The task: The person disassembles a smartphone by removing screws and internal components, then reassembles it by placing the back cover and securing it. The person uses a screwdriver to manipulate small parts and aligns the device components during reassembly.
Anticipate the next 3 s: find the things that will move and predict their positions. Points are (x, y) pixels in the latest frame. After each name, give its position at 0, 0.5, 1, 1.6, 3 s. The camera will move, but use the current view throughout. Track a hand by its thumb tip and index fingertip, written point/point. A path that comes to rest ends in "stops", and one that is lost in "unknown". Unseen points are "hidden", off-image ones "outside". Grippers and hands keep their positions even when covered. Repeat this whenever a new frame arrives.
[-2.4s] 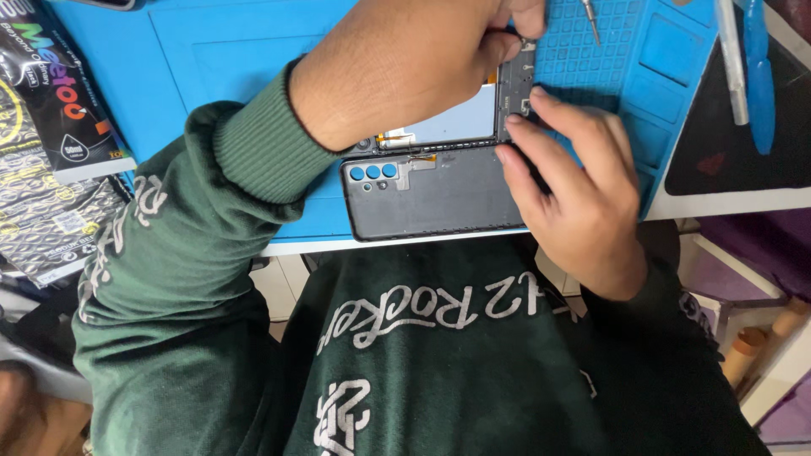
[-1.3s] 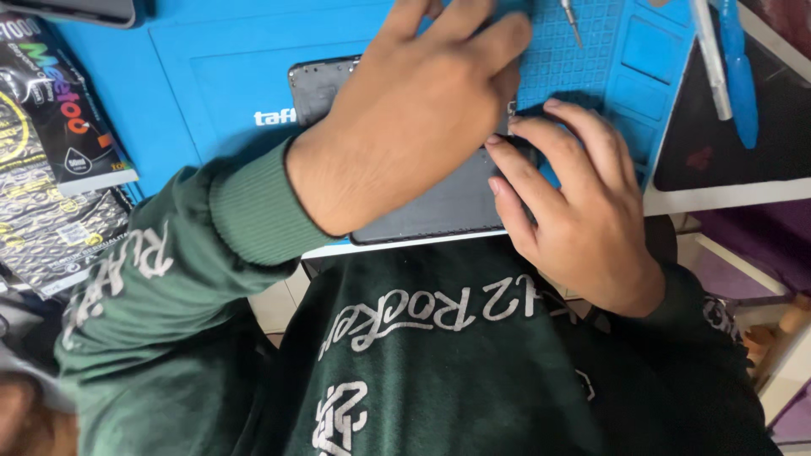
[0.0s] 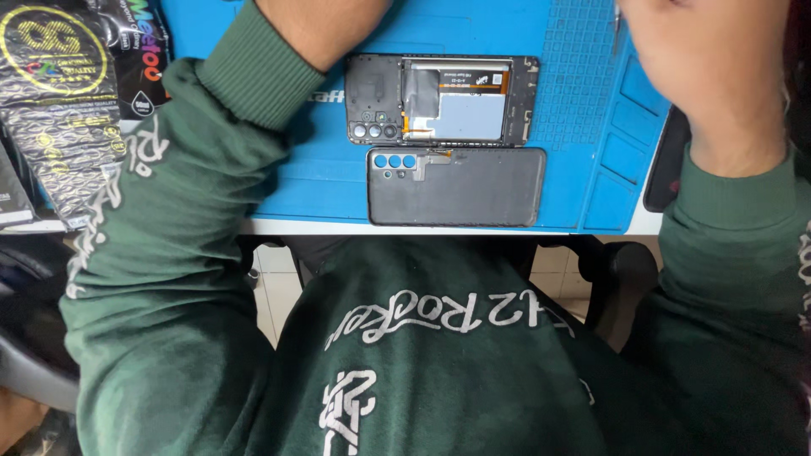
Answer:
silver precision screwdriver with red cap: (617, 15) outside outside outside outside

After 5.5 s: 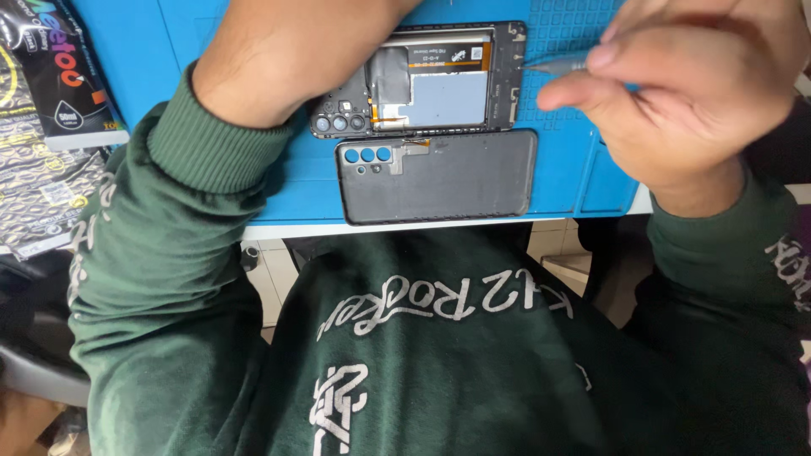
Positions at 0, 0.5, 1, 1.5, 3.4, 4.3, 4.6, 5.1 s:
silver precision screwdriver with red cap: (585, 61) (592, 54) (598, 47) (663, 1) (564, 86) (574, 35) (567, 35) (568, 32)
right hand: (562, 85)/(609, 32) (554, 92)/(598, 37) (557, 86)/(595, 36) (603, 46)/outside (556, 93)/(571, 64) (544, 59)/(552, 58) (531, 62)/(540, 59) (540, 61)/(544, 42)

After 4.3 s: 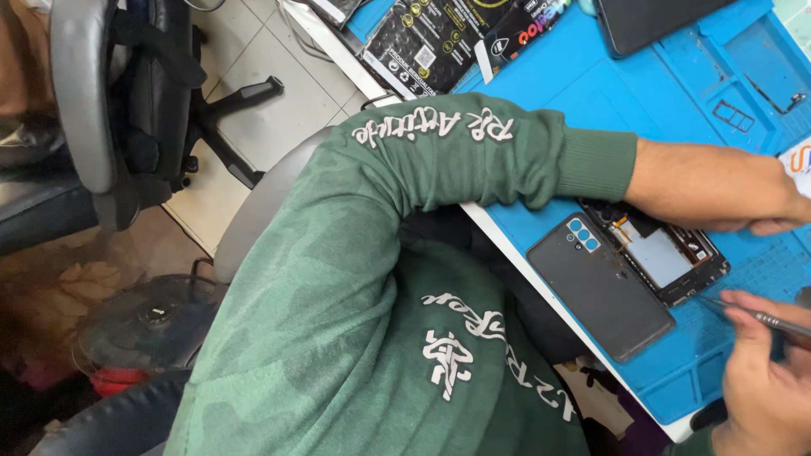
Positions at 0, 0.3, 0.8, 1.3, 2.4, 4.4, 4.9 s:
silver precision screwdriver with red cap: (776, 323) (777, 320) (779, 319) (771, 310) outside outside outside
left hand: (740, 222)/(755, 215) (733, 229)/(745, 226) (743, 237)/(744, 228) (729, 228)/(743, 228) (791, 236)/outside unknown
right hand: (740, 316)/(745, 319) (734, 309)/(742, 313) (740, 313)/(756, 308) (735, 311)/(737, 303) outside outside outside

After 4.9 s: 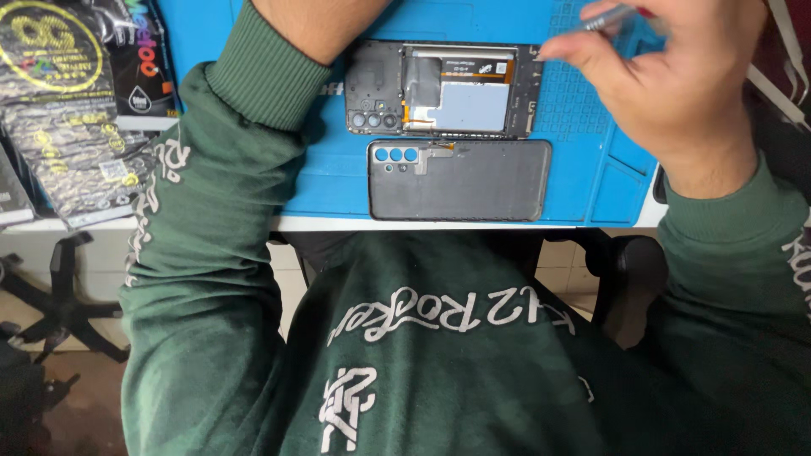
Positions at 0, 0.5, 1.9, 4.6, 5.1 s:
silver precision screwdriver with red cap: (601, 20) (601, 19) outside (577, 49) (594, 46)
right hand: (572, 42)/(596, 18) (580, 32)/(594, 18) outside (547, 67)/(592, 14) (546, 54)/outside

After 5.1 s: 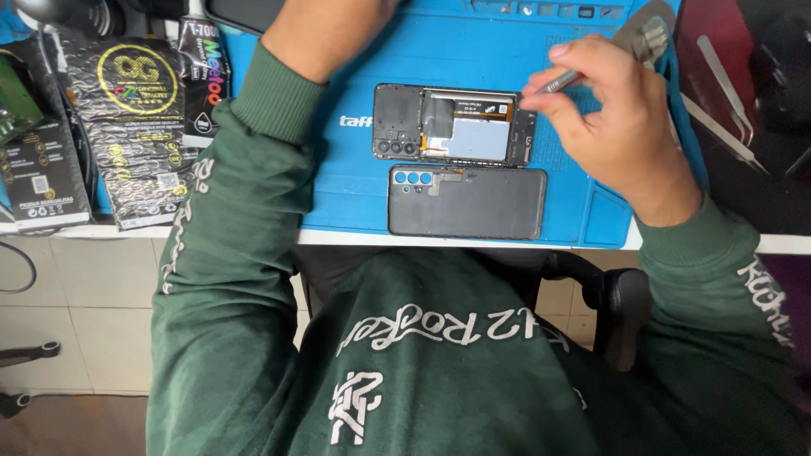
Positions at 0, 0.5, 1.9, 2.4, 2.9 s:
silver precision screwdriver with red cap: (560, 82) (547, 86) (635, 44) (609, 54) (607, 60)
right hand: (527, 92)/(559, 45) (531, 93)/(548, 60) (590, 60)/outside (567, 62)/(655, 6) (568, 68)/(659, 9)

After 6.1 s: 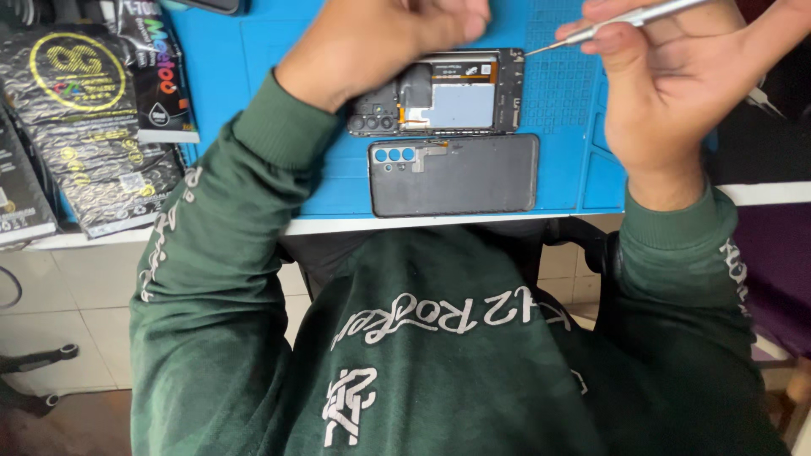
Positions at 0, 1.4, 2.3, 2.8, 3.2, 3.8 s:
silver precision screwdriver with red cap: (631, 18) (615, 42) (510, 98) (538, 87) (506, 104) (521, 88)
left hand: (485, 32)/(490, 15) (505, 81)/(518, 47) unknown
right hand: (598, 45)/outside (561, 63)/outside (501, 116)/(529, 67) (503, 107)/(538, 67) (496, 115)/(523, 76) (499, 95)/(512, 51)

